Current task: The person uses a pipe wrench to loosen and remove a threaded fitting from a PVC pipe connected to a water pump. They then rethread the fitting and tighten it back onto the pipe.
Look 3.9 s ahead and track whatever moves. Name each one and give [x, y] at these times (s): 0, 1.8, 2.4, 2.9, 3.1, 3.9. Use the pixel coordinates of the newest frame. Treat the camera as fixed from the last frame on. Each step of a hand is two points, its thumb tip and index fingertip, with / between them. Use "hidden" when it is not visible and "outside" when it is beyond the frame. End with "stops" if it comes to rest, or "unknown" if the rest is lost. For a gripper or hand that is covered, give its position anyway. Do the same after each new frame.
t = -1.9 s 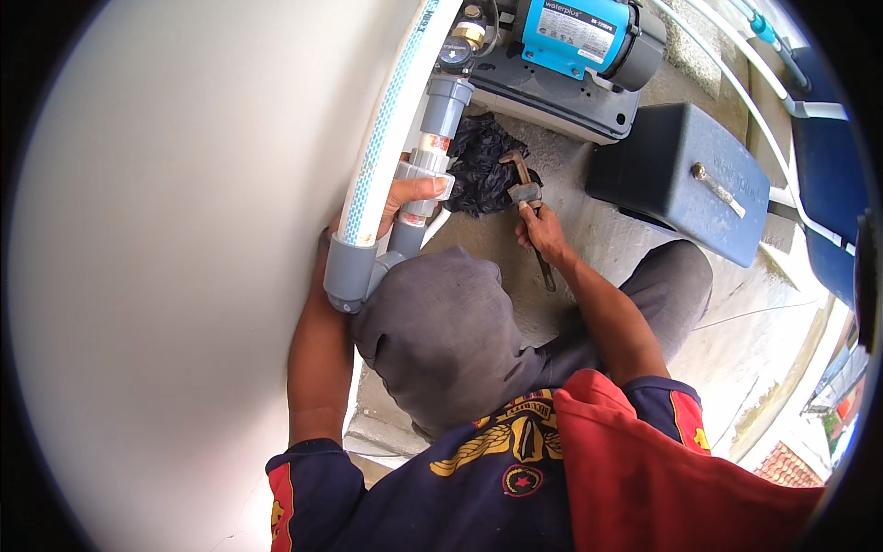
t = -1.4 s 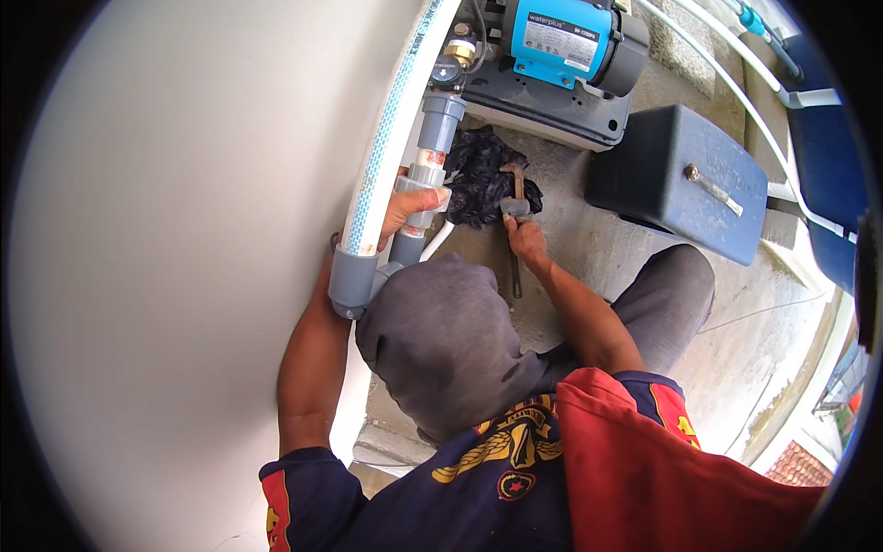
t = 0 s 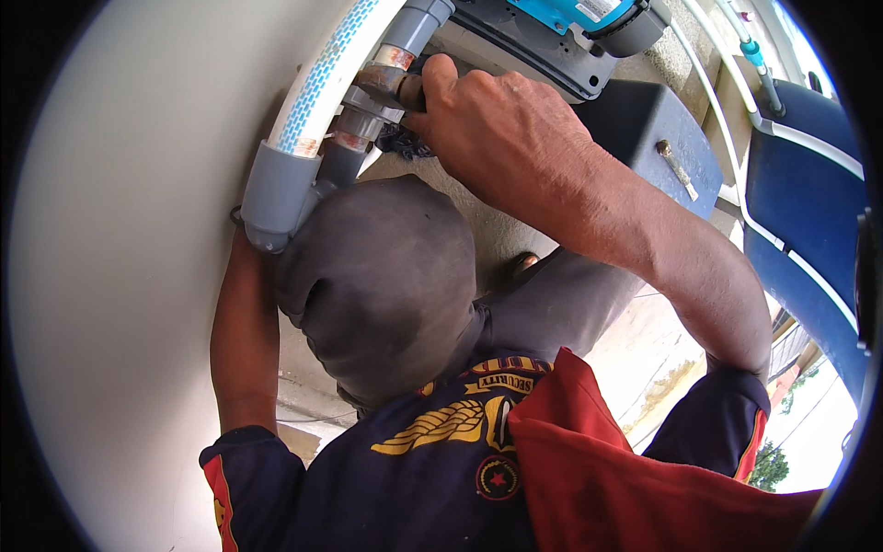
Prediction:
pipe wrench handle: [421, 94] [461, 145] [469, 143] [460, 145] [457, 138] [444, 107]
rusty wrench hook jaw: [370, 77] [369, 102] [383, 100] [374, 104] [370, 97] [366, 74]
rusty threaded adjusting nut: [411, 92] [453, 143] [467, 142] [459, 143] [458, 138] [446, 106]
left hand: [310, 86]/[343, 97] [297, 201]/[278, 142] [302, 200]/[285, 139] [226, 127]/[280, 103] [330, 85]/[336, 51] [312, 77]/[316, 63]
right hand: [430, 121]/[460, 101] [464, 159]/[471, 137] [462, 155]/[468, 130] [436, 163]/[457, 128] [442, 157]/[462, 128] [432, 131]/[460, 104]

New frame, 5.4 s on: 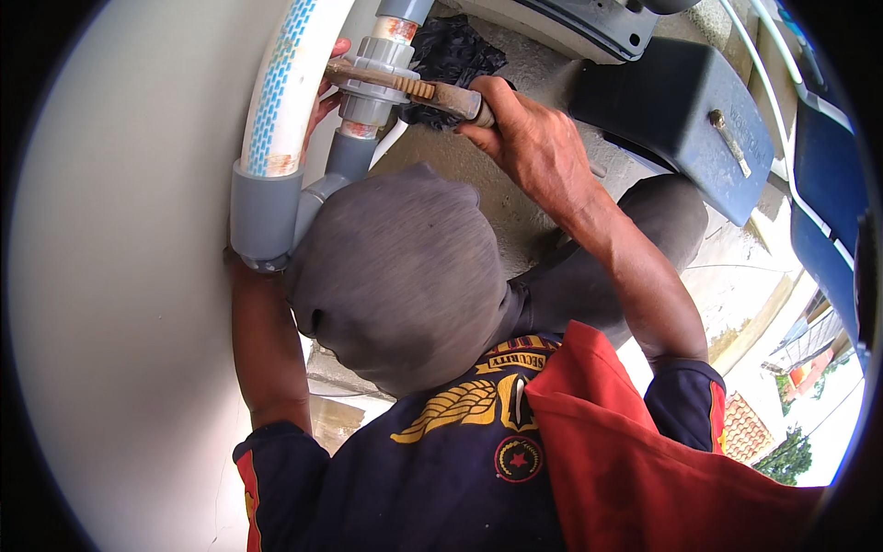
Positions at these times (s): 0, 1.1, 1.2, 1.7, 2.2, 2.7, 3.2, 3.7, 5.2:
pipe wrench handle: [476, 106] [465, 114] [462, 115] [457, 119] [504, 108] [456, 109] [428, 85] [436, 95] [472, 120]
rusty wrench hook jaw: [377, 77] [356, 84] [354, 84] [352, 92] [418, 67] [366, 75] [351, 65] [355, 73] [364, 80]
rusty threaded adjusting nut: [481, 109] [469, 115] [466, 116] [463, 121] [462, 117] [460, 111] [431, 87] [437, 97] [476, 121]
left hand: [247, 72]/[316, 48] [312, 177]/[287, 138] [305, 183]/[287, 140] [302, 199]/[290, 154] [277, 162]/[286, 155] [286, 108]/[331, 109] [378, 126]/[394, 123] [376, 126]/[392, 125] [373, 151]/[387, 148]
right hand: [461, 135]/[480, 93] [454, 133]/[472, 106] [454, 135]/[471, 106] [454, 139]/[461, 103] [470, 114]/[490, 85] [453, 140]/[481, 105] [462, 114]/[478, 88] [444, 119]/[479, 94] [456, 144]/[495, 111]

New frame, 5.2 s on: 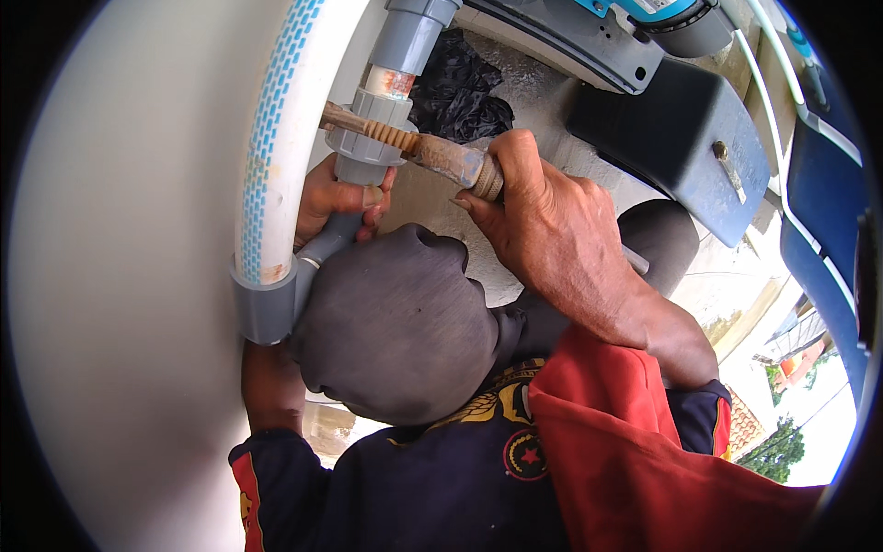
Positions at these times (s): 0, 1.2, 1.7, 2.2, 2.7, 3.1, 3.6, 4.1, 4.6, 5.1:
pipe wrench handle: [483, 175] [436, 155] [504, 178] [501, 177] [500, 180] [496, 179] [486, 179] [488, 166] [492, 161] [477, 153]
rusty wrench hook jaw: [367, 127] [347, 118] [358, 120] [353, 119] [350, 125] [349, 125] [339, 143] [363, 132] [373, 137] [383, 149]
rusty threaded adjusting nut: [487, 177] [426, 143] [455, 152] [455, 153] [449, 159] [446, 157] [455, 171] [464, 157] [475, 156] [466, 154]
left hand: [376, 199]/[388, 188] [311, 96]/[382, 112] [315, 90]/[392, 123] [303, 109]/[383, 138] [374, 189]/[378, 179] [363, 194]/[374, 181] [369, 202]/[376, 191] [373, 198]/[376, 187] [373, 207]/[386, 200] [379, 208]/[389, 200]
right hand: [465, 200]/[507, 167] [454, 189]/[495, 168] [550, 224]/[586, 217] [546, 220]/[574, 215] [540, 216]/[569, 213] [535, 212]/[562, 206] [519, 202]/[540, 191] [514, 185]/[531, 173] [503, 172]/[516, 162] [467, 148]/[482, 151]

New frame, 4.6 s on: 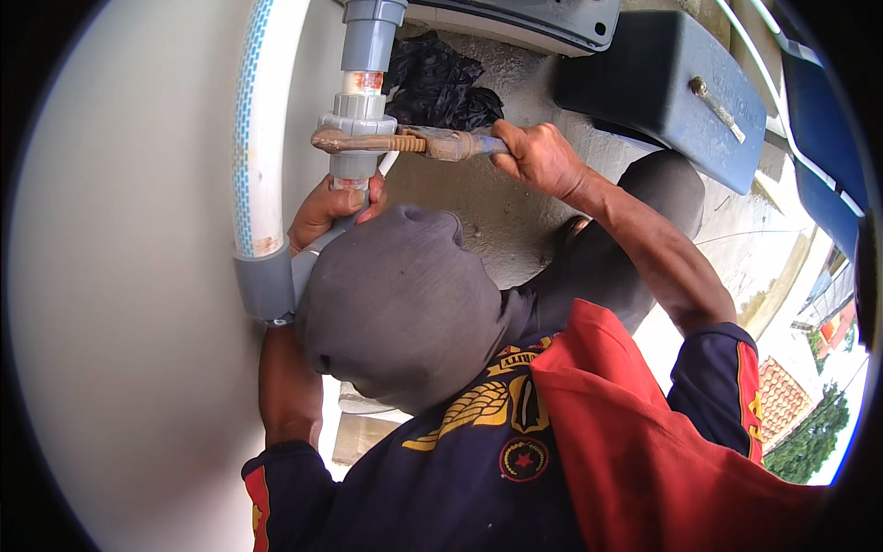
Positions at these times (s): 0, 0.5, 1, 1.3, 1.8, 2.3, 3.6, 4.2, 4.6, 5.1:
pipe wrench handle: [477, 145] [465, 137] [445, 121] [491, 130] [474, 147] [448, 188] [542, 138] [537, 141] [505, 177] [496, 184]
rusty wrench hook jaw: [364, 142] [377, 155] [365, 124] [376, 94] [339, 104] [322, 108] [520, 191] [538, 232] stops
rusty threaded adjusting nut: [464, 145] [458, 148] [463, 128] [465, 115] [423, 110] [391, 115] [525, 116] stops
left hand: [359, 197]/[375, 193] [363, 197]/[376, 191] [357, 184]/[371, 179] [357, 176]/[370, 168] [358, 169]/[369, 171] [349, 169]/[369, 173] [365, 185]/[371, 189] [430, 181]/[436, 186] [443, 187]/[431, 177] [297, 163]/[324, 159]
right hand: [491, 153]/[501, 142] [455, 138]/[471, 139] [422, 118]/[434, 120] [478, 131]/[489, 130] [512, 157]/[529, 135] [547, 186]/[544, 156] [564, 181]/[581, 178] [548, 177]/[562, 172] [519, 192]/[518, 180] [517, 183]/[517, 174]

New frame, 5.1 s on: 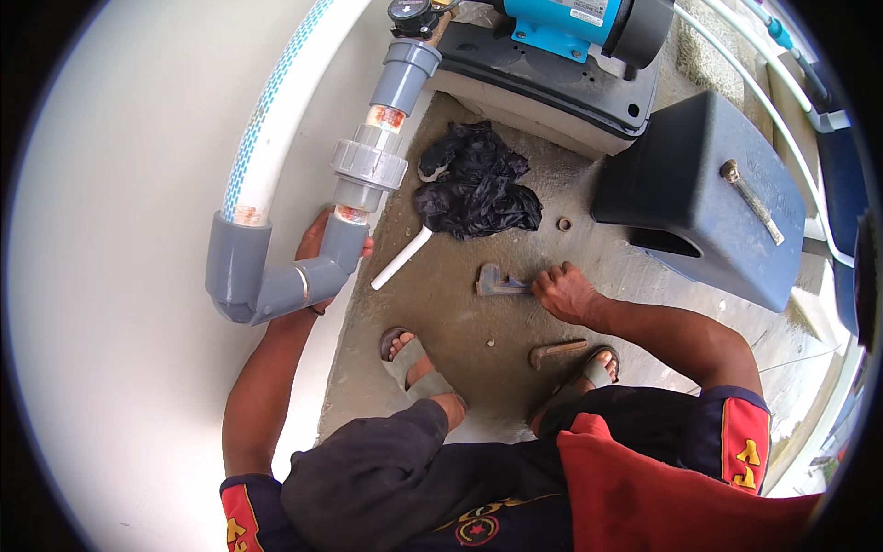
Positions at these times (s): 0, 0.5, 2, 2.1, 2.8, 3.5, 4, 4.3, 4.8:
rusty wrench hook jaw: [557, 351] [557, 351] [557, 351] [557, 351] [557, 351] [543, 355] [498, 333] [471, 309] [445, 274]
rusty threaded adjusting nut: [564, 224] [564, 224] [563, 226] [562, 228] [513, 258] [451, 296] [443, 304] hidden hidden
left hand: [329, 208]/[356, 215] [305, 160]/[359, 157] [263, 263]/[306, 231] [282, 258]/[319, 236] [442, 290]/[458, 296] [459, 302]/[471, 285] [449, 298]/[459, 302] [454, 303]/[456, 318] [414, 274]/[420, 290]
right hand: [544, 296]/[547, 287] [529, 339]/[537, 319] [555, 245]/[556, 221] [560, 244]/[560, 222] [511, 290]/[515, 275] [555, 362]/[558, 351] [518, 342]/[521, 321] [477, 324]/[484, 297] [532, 303]/[538, 281]

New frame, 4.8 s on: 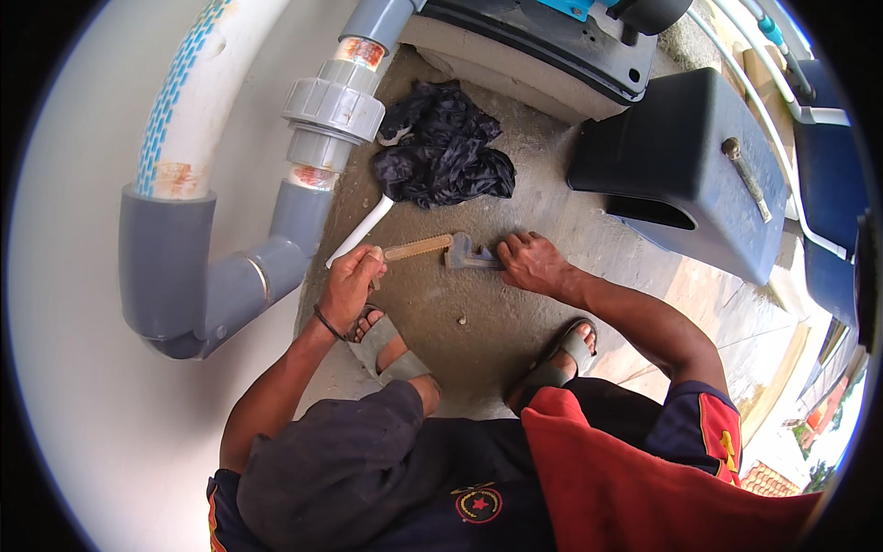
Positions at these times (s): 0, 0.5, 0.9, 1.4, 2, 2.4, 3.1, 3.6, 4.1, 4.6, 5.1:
pipe wrench handle: [490, 258] [548, 279] [540, 284] [530, 297] [506, 330] [502, 329] [516, 321] [518, 320] [530, 337] [544, 322] [439, 147]
rusty wrench hook jaw: [411, 248] [444, 267] [443, 270] [439, 285] [473, 314] [475, 314] [444, 307] [421, 302] [450, 297] [469, 235] [358, 83]
rusty threaded adjusting nut: hidden hidden hidden hidden [465, 290] [464, 290] [461, 282] [400, 246] [430, 257] [413, 269] [394, 283]
left hand: [377, 250]/[383, 268] [393, 255]/[398, 276] [400, 260]/[401, 282] [417, 278]/[429, 290] [460, 298]/[469, 277] [463, 300]/[467, 271] [453, 299]/[453, 266] [391, 237]/[406, 242] [430, 251]/[443, 259] [415, 220]/[423, 220] [358, 216]/[367, 196]
right hand: [503, 275]/[508, 251] [575, 299]/[580, 274] [564, 298]/[566, 272] [550, 310]/[549, 285] [531, 342]/[528, 314] [526, 344]/[525, 317] [537, 333]/[533, 308] [544, 333]/[541, 308] [517, 346]/[514, 335] [508, 270]/[499, 283] [404, 116]/[431, 126]

